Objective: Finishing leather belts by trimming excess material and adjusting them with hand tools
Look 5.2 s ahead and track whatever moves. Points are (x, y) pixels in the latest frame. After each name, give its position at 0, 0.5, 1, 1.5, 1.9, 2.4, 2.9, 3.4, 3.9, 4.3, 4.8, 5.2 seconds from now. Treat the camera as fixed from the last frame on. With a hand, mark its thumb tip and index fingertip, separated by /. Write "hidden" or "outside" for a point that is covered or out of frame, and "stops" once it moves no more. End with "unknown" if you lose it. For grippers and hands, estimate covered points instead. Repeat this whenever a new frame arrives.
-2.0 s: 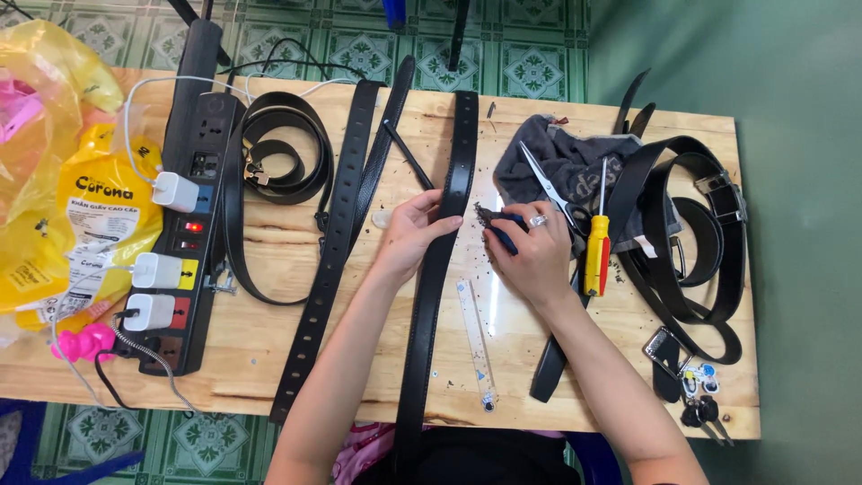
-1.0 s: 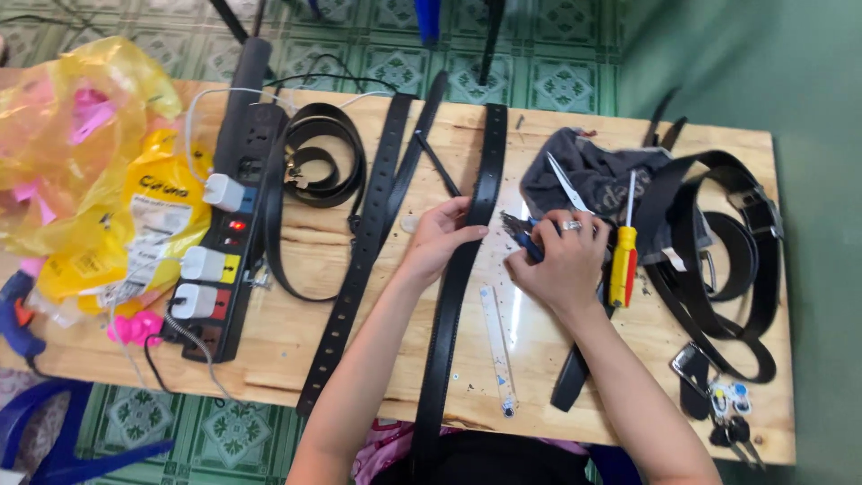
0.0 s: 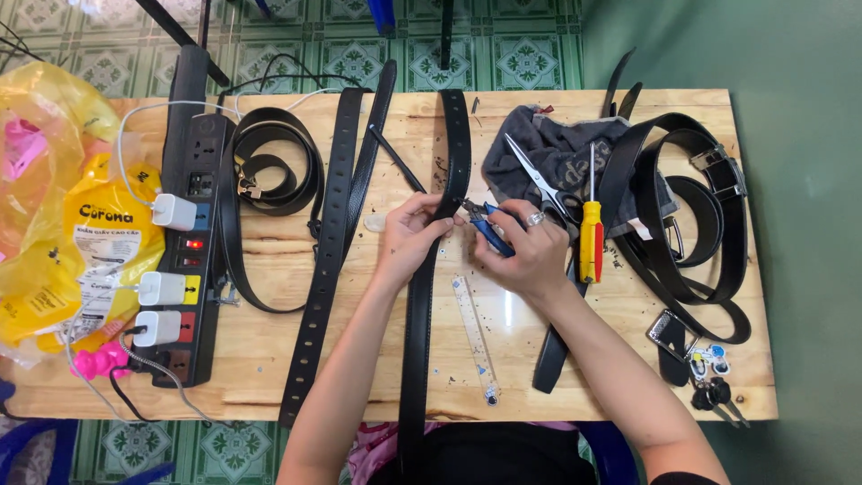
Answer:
black leather belt strap: (423, 272) (428, 278) (427, 292) (425, 285) (418, 271) (415, 270) (414, 273) (411, 270) (411, 272) (408, 279) (406, 286) (407, 289)
left hand: (456, 222)/(454, 198) (453, 219)/(455, 192) (459, 221)/(468, 199) (448, 213)/(455, 189) (430, 201)/(432, 179) (414, 190)/(431, 183) (433, 205)/(442, 198) (444, 208)/(450, 198) (447, 216)/(447, 199) (451, 221)/(446, 198) stops
right hand: (480, 231)/(490, 222) (481, 230)/(492, 223) (485, 231)/(493, 223) (478, 226)/(487, 218) (476, 226)/(486, 217) (473, 228)/(485, 218) (479, 229)/(489, 217) (474, 229)/(484, 206) (474, 227)/(482, 205) stops

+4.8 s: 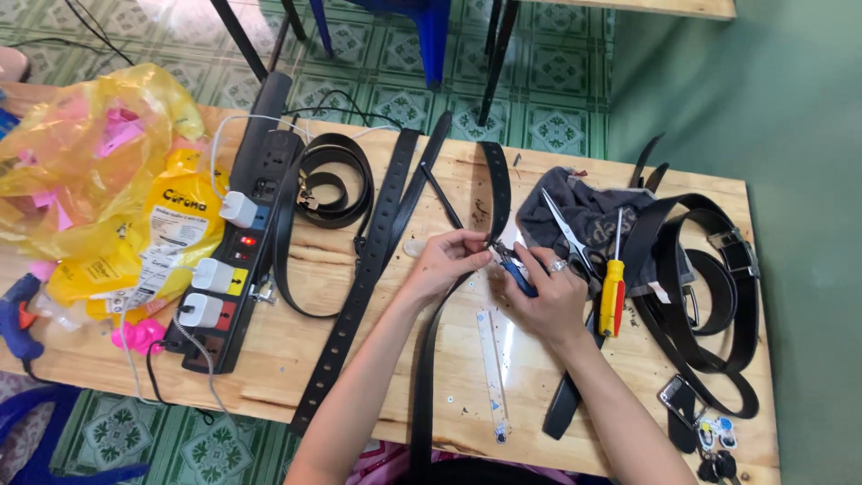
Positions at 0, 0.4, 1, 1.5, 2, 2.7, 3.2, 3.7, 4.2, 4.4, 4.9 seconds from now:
left hand: (497, 257)/(489, 233) (494, 255)/(489, 235) (482, 239)/(486, 232) (481, 238)/(486, 234) (481, 238)/(486, 232) (482, 241)/(486, 236) (483, 240)/(488, 235) (483, 241)/(486, 240) (485, 244)/(485, 236) (487, 250)/(484, 233) (491, 255)/(484, 234)

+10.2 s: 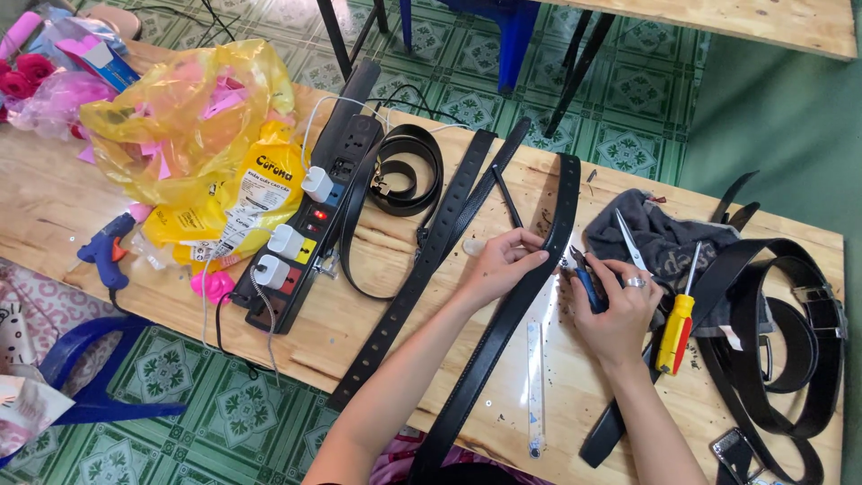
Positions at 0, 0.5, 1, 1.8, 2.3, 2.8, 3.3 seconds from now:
blue-handled flush cutters: (587, 276) (581, 277) (570, 281) (569, 281) (580, 278) (640, 289) (624, 282)
left hand: (547, 258)/(546, 245) (545, 253)/(542, 241) (531, 251)/(538, 230) stops
right hand: (574, 277)/(588, 256) (570, 279)/(583, 258) (560, 283)/(571, 264) (559, 284)/(569, 264) (569, 280)/(598, 249) (631, 291)/(645, 261) (613, 274)/(629, 255)

